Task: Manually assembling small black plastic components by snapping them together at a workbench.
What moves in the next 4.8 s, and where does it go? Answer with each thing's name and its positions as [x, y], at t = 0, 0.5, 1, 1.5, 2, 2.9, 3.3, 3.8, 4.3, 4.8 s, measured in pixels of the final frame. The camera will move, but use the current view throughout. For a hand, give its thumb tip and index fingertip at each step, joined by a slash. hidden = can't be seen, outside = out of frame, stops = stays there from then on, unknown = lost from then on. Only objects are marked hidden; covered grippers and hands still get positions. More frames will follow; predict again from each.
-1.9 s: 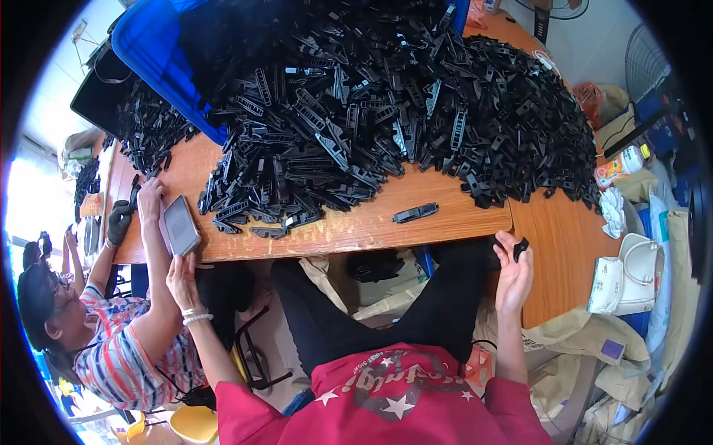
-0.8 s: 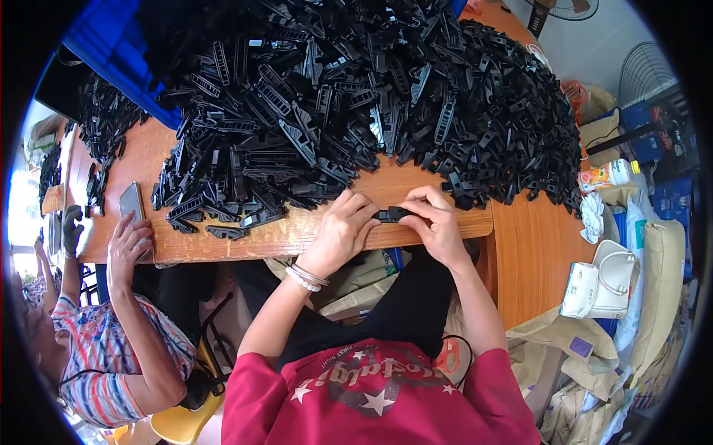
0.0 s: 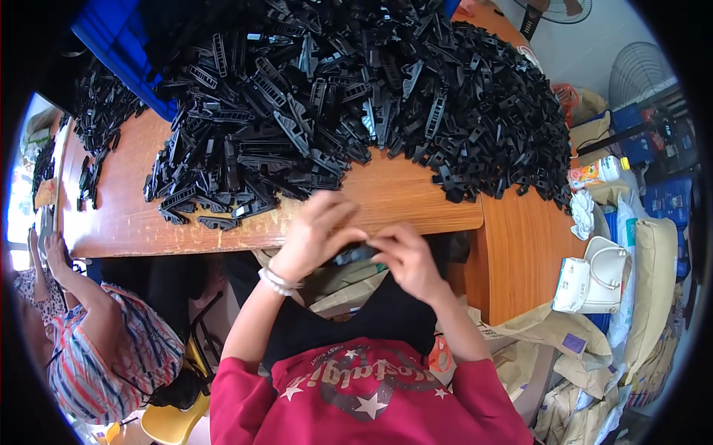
long black plastic part: hidden [356, 208] [357, 218] [358, 218] [343, 244] hidden hidden hidden hidden hidden
small black plastic clip: hidden [403, 177] [388, 186] [381, 217] [357, 243] hidden hidden hidden hidden hidden
long black plastic part: hidden hidden hidden hidden hidden [345, 223] [335, 247] hidden hidden hidden
small black plastic clip: hidden hidden hidden [388, 185] [388, 185] [367, 219] [349, 245] hidden hidden hidden
long black plastic part: hidden hidden hidden hidden hidden hidden hidden [329, 214] [337, 204] [348, 220]
small black plastic clip: hidden hidden hidden hidden hidden hidden hidden [393, 186] [384, 198] [361, 219]
left hand: [362, 233]/[355, 205] [344, 217]/[344, 202] [346, 223]/[343, 209] [345, 227]/[346, 213] [345, 245]/[334, 225] [335, 235]/[332, 218] [335, 237]/[330, 217] [327, 225]/[324, 206] [324, 208]/[308, 211] [341, 225]/[341, 212]
right hand: [378, 257]/[372, 240] [409, 183]/[409, 168] [386, 193]/[393, 179] [384, 226]/[382, 208] [370, 244]/[365, 231] [374, 227]/[371, 211] [362, 246]/[355, 230] [395, 194]/[398, 180] [385, 207]/[386, 190] [369, 224]/[363, 206]

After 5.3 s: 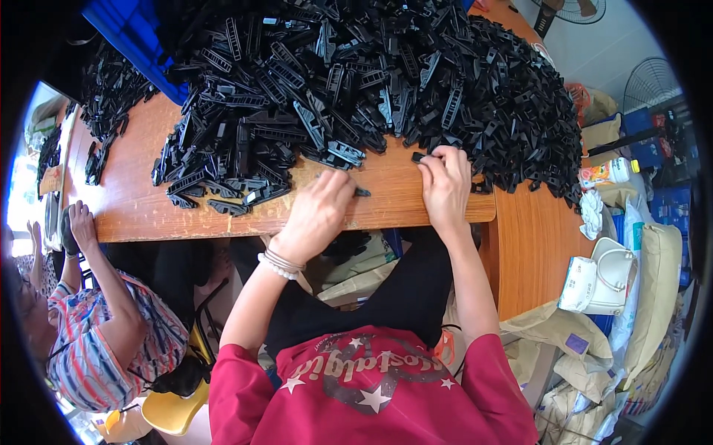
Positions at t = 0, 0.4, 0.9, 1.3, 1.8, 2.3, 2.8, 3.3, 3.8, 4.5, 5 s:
long black plastic part: [354, 190] [346, 202] [360, 215] hidden hidden hidden hidden hidden hidden hidden hidden
small black plastic clip: [421, 158] [402, 193] [372, 215] hidden hidden hidden hidden hidden hidden hidden hidden
long black plastic part: hidden hidden hidden [334, 162] [351, 206] [355, 211] hidden hidden hidden hidden hidden
small black plastic clip: hidden [427, 165] [427, 165] [423, 167] [398, 189] [369, 211] hidden hidden hidden hidden hidden
long black plastic part: hidden hidden hidden hidden [390, 177] [390, 177] [391, 174] [371, 202] [368, 207] hidden hidden
small black plastic clip: hidden hidden hidden hidden hidden hidden [449, 178] [411, 185] [381, 207] hidden hidden
long black plastic part: hidden hidden hidden hidden hidden hidden hidden hidden hidden [363, 179] [363, 202]
small black plastic clip: hidden hidden hidden hidden hidden hidden hidden hidden hidden [435, 176] [411, 180]
left hand: [343, 199]/[347, 184] [351, 209]/[346, 191] [354, 224]/[357, 208] [340, 183]/[334, 157] [337, 216]/[334, 197] [338, 219]/[340, 204] [382, 187]/[375, 175] [357, 210]/[357, 196] [360, 215]/[364, 201] [360, 202]/[369, 185] [346, 214]/[350, 199]
right hand: [420, 168]/[424, 163] [405, 196]/[406, 182] [380, 223]/[377, 205] [421, 182]/[420, 167] [398, 196]/[401, 179] [375, 219]/[373, 201] [442, 185]/[446, 179] [415, 184]/[404, 178] [387, 214]/[384, 196] [443, 182]/[440, 170] [410, 187]/[416, 166]

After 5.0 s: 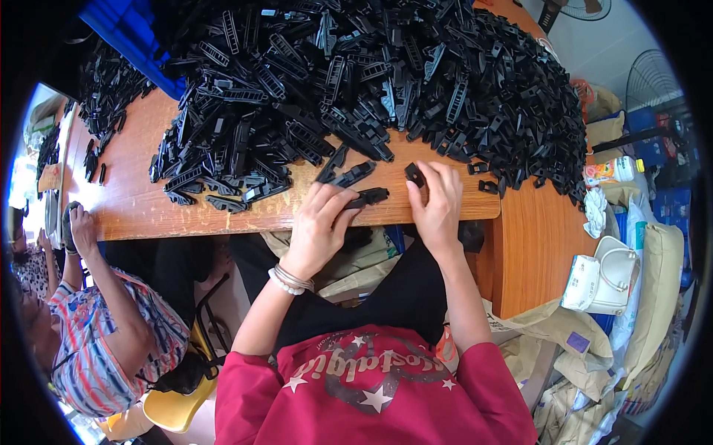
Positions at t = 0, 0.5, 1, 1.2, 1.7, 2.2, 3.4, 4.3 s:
small black plastic clip: [414, 175] [373, 204] hidden hidden hidden hidden hidden hidden
long black plastic part: [353, 175] [353, 175] [366, 181] [344, 177] [362, 195] [357, 198] hidden hidden
small black plastic clip: [488, 187] [488, 187] [488, 186] [454, 178] [402, 175] [390, 193] hidden hidden
long black plastic part: hidden hidden hidden hidden hidden hidden [365, 171] [370, 203]
left hand: [348, 210]/[353, 194] [355, 216]/[356, 200] [385, 198]/[373, 180] [346, 201]/[344, 194] [348, 207]/[347, 191] [349, 207]/[349, 192] [367, 194]/[363, 174] [357, 208]/[372, 189]
right hand: [414, 182]/[420, 160] [378, 216]/[374, 197] [484, 192]/[493, 179] [453, 184]/[463, 173] [415, 173]/[414, 181] [394, 202]/[396, 184] [436, 125]/[450, 116] [445, 208]/[440, 194]

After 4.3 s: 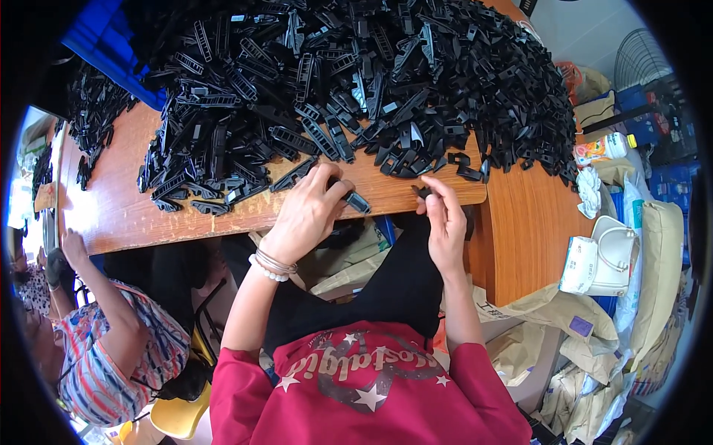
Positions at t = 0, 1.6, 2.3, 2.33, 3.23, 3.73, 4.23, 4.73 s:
long black plastic part: [293, 175] [335, 182] [340, 198] [338, 199] [342, 200] [346, 206] [343, 207] hidden
small black plastic clip: hidden hidden hidden hidden [370, 157] [371, 204] [354, 207] hidden
small black plastic clip: hidden [397, 173] [376, 176] [376, 176] [356, 187] stops
left hand: [337, 203]/[350, 183] [325, 196]/[324, 180] [330, 210]/[326, 191] [329, 210]/[325, 193] [329, 211]/[326, 195] [328, 214]/[329, 199] [338, 215]/[341, 200] [256, 198]/[247, 188]
right hand: [426, 196]/[420, 182] [394, 179]/[401, 166] [387, 186]/[382, 167] [386, 186]/[381, 167] [377, 177]/[367, 162] [372, 216]/[368, 196] [363, 215]/[357, 198] [371, 202]/[376, 184]

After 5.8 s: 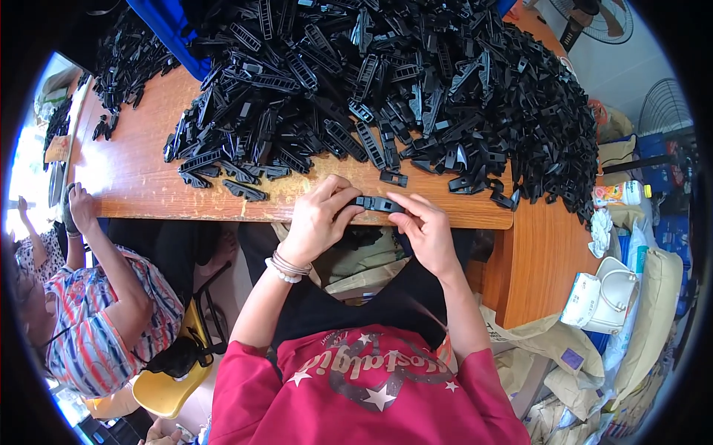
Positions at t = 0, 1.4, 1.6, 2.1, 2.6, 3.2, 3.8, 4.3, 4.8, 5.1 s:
small black plastic clip: [393, 178] [401, 186] [398, 190] [372, 210] hidden hidden hidden hidden hidden hidden
long black plastic part: hidden [243, 193] [243, 193] [243, 193] [256, 184] [369, 207] [356, 224] hidden hidden hidden
small black plastic clip: [504, 201] [504, 201] [504, 201] [504, 201] [502, 199] [391, 206] [370, 224] hidden hidden hidden
long black plastic part: hidden hidden hidden hidden hidden [239, 191] [239, 191] [311, 203] [373, 200] [372, 205]
small black plastic clip: hidden hidden hidden hidden hidden hidden hidden [457, 186] [402, 182] [399, 185]
left hand: [356, 210]/[357, 193] [346, 213]/[348, 199] [346, 213]/[347, 198] [349, 217]/[354, 202] [260, 190]/[247, 186] [351, 217]/[354, 202] [342, 221]/[348, 205] [296, 215]/[309, 190] [361, 205]/[365, 189] [352, 210]/[353, 196]
right hand: [393, 216]/[387, 195] [393, 189]/[398, 177] [394, 197]/[399, 184] [377, 220]/[377, 202] [495, 204]/[503, 196] [396, 220]/[392, 199] [385, 227]/[379, 211] [465, 194]/[468, 188] [422, 191]/[421, 177] [419, 189]/[428, 173]

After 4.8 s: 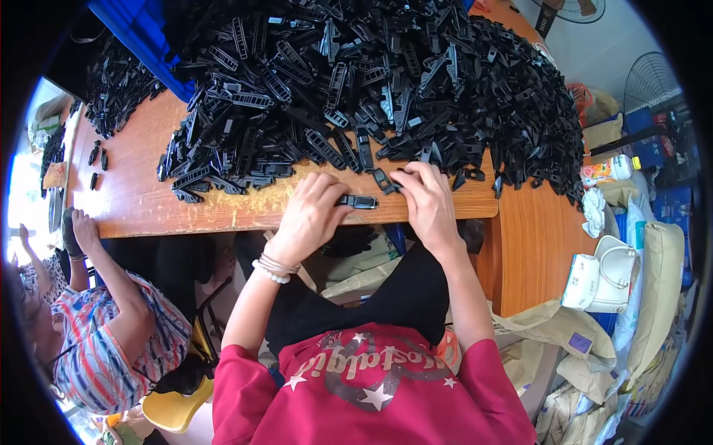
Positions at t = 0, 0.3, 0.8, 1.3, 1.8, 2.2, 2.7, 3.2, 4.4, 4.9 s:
small black plastic clip: hidden [402, 177] [406, 178] [364, 215] hidden hidden hidden hidden hidden hidden
small black plastic clip: [383, 181] [380, 185] [380, 185] [380, 185] [371, 184] [388, 190] [371, 198] hidden hidden hidden
long black plastic part: hidden hidden [325, 149] [325, 149] [325, 149] [325, 149] [350, 199] hidden hidden hidden
long black plastic part: hidden hidden hidden hidden hidden [346, 153] [346, 153] [342, 143] [346, 226] hidden
small black plastic clip: hidden hidden hidden [396, 167] [396, 167] [396, 167] [396, 167] [394, 171] [362, 225] hidden
long black plastic part: hidden hidden hidden hidden hidden [365, 152] [365, 152] [365, 152] [365, 152] [364, 182]
left hand: [344, 208]/[347, 191] [337, 213]/[336, 199] [338, 215]/[339, 201] [343, 224]/[347, 206] [325, 175]/[337, 153] [349, 223]/[344, 213] [335, 208]/[336, 193] [361, 183]/[358, 159] [352, 230]/[352, 206] [354, 201]/[365, 180]
right hand: [403, 188]/[400, 175] [400, 187]/[407, 171] [400, 190]/[399, 171] [371, 227]/[369, 207] [377, 190]/[379, 170] [393, 198]/[388, 177] [372, 208]/[371, 190] [387, 186]/[397, 172] [371, 224]/[368, 212] [405, 199]/[412, 185]

